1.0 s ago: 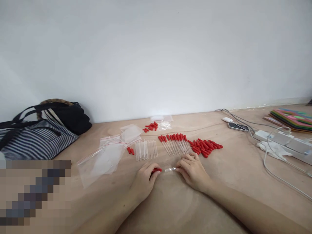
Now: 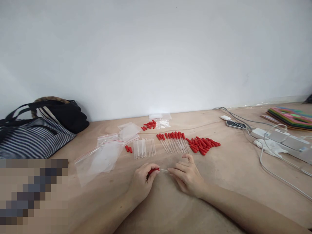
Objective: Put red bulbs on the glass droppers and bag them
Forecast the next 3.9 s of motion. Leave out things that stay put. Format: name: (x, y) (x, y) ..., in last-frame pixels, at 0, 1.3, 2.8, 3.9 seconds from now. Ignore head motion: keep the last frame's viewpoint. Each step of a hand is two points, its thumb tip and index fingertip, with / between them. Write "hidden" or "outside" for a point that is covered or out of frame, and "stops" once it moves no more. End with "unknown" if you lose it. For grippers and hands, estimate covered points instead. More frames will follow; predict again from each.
left hand: (156, 170)/(159, 170) (160, 175)/(162, 175) (160, 176)/(161, 173) (123, 151)/(125, 148)
right hand: (174, 173)/(168, 173) (171, 175)/(167, 175) (170, 175)/(167, 176) (155, 146)/(159, 147)

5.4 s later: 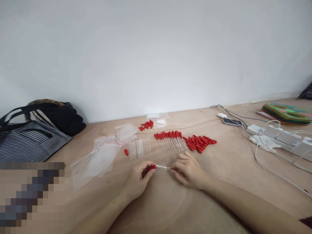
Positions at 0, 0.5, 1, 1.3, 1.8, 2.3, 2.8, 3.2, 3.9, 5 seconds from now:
red rubber bulb: (151, 168) (150, 169) (151, 172) (153, 172) (153, 174) (151, 172) (151, 159) (154, 153) (156, 135) hidden
left hand: (153, 170)/(156, 168) (153, 169)/(155, 169) (154, 173)/(157, 173) (154, 174)/(157, 174) (156, 175)/(159, 176) (155, 173)/(157, 172) (158, 160)/(157, 162) (160, 151)/(159, 157) (157, 136)/(155, 136) (141, 143)/(137, 146)
right hand: (174, 171)/(172, 171) (170, 173)/(165, 171) (171, 175)/(167, 174) (172, 172)/(168, 172) (170, 173)/(168, 175) (168, 172)/(166, 174) (168, 169)/(166, 172) (167, 168)/(167, 171) (192, 142)/(193, 145) (192, 146)/(190, 146)

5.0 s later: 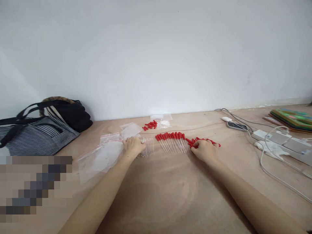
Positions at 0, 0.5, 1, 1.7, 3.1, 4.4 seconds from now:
red rubber bulb: (195, 146) (195, 145) (177, 158) (168, 168) (169, 170) (170, 170)
clear glass dropper tube: hidden (146, 147) (156, 166) (159, 168) (160, 170) (161, 171)
left hand: (145, 143)/(140, 145) (145, 145)/(144, 148) (152, 166)/(156, 165) (153, 168)/(158, 168) (157, 170)/(159, 172) (158, 171)/(160, 174)
right hand: (195, 148)/(193, 148) (195, 145)/(194, 146) (178, 158)/(175, 154) (168, 168)/(163, 168) (168, 173)/(164, 171) (165, 175)/(165, 169)

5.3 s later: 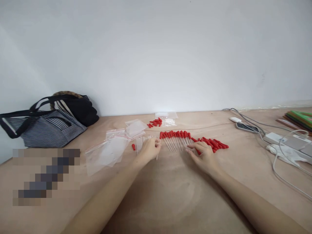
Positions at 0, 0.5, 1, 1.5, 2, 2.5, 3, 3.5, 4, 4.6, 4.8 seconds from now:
red rubber bulb: (198, 149) (198, 149) (198, 149) (197, 148) (196, 147) (176, 163) (174, 166) (174, 168) (172, 168) (174, 169) (174, 170)
clear glass dropper tube: hidden hidden hidden hidden (154, 145) (161, 164) (164, 166) (164, 168) (164, 168) (165, 170) (165, 171)
left hand: (159, 146)/(160, 145) (162, 143)/(162, 142) (157, 142)/(157, 143) (162, 141)/(159, 138) (156, 141)/(157, 147) (156, 166)/(159, 166) (158, 167)/(164, 165) (161, 168)/(165, 168) (161, 168)/(165, 169) stops
right hand: (188, 150)/(187, 149) (197, 149)/(200, 153) (197, 150)/(200, 157) (198, 150)/(199, 153) (196, 149)/(197, 152) (174, 166)/(171, 164) (171, 169)/(168, 167) (172, 169)/(171, 170) (173, 169)/(171, 169) (171, 170)/(171, 171) (171, 172)/(171, 173)

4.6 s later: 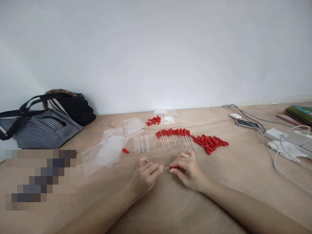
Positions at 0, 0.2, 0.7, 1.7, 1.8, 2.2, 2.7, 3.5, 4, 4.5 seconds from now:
red rubber bulb: (174, 168) (174, 170) (174, 170) (169, 143) (168, 136) hidden hidden hidden hidden hidden
clear glass dropper tube: (165, 169) (165, 170) (165, 171) (160, 148) (160, 142) hidden hidden hidden hidden hidden
red rubber bulb: hidden hidden hidden hidden hidden hidden hidden (199, 141) (200, 141) (176, 156)
clear glass dropper tube: hidden hidden hidden hidden hidden hidden hidden hidden (146, 143) (161, 163)
left hand: (159, 168)/(164, 170) (159, 169)/(164, 171) (162, 170)/(166, 172) (160, 150)/(162, 152) (161, 143)/(162, 147) (166, 137)/(166, 132) (159, 134)/(159, 135) (149, 140)/(144, 144) (148, 139)/(143, 142) (156, 164)/(160, 164)
right hand: (171, 169)/(171, 171) (171, 171)/(171, 173) (170, 171)/(169, 172) (184, 155)/(184, 151) (192, 147)/(193, 145) (198, 141)/(197, 142) (200, 140)/(200, 141) (195, 141)/(198, 144) (196, 141)/(198, 144) (177, 158)/(174, 154)

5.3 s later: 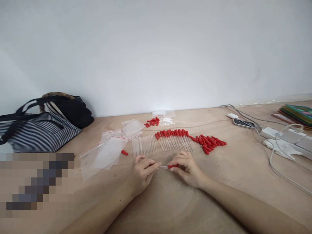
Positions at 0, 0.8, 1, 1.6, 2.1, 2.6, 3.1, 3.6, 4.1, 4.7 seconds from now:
red rubber bulb: (173, 166) (171, 171) (171, 170) (175, 167) (176, 168) (177, 169) (176, 169) (177, 170) (176, 169) (174, 159)
left hand: (155, 167)/(161, 166) (157, 169)/(161, 170) (157, 169)/(161, 171) (158, 169)/(162, 171) (159, 170)/(163, 172) (160, 171)/(165, 173) (160, 170)/(164, 173) (162, 171)/(165, 176) (161, 170)/(165, 173) (161, 168)/(165, 167)
right hand: (170, 169)/(167, 168) (174, 170)/(168, 171) (173, 170)/(167, 171) (171, 172)/(171, 171) (169, 172)/(172, 171) (169, 171)/(172, 172) (172, 169)/(171, 171) (168, 175)/(170, 173) (170, 173)/(168, 174) (170, 166)/(171, 161)

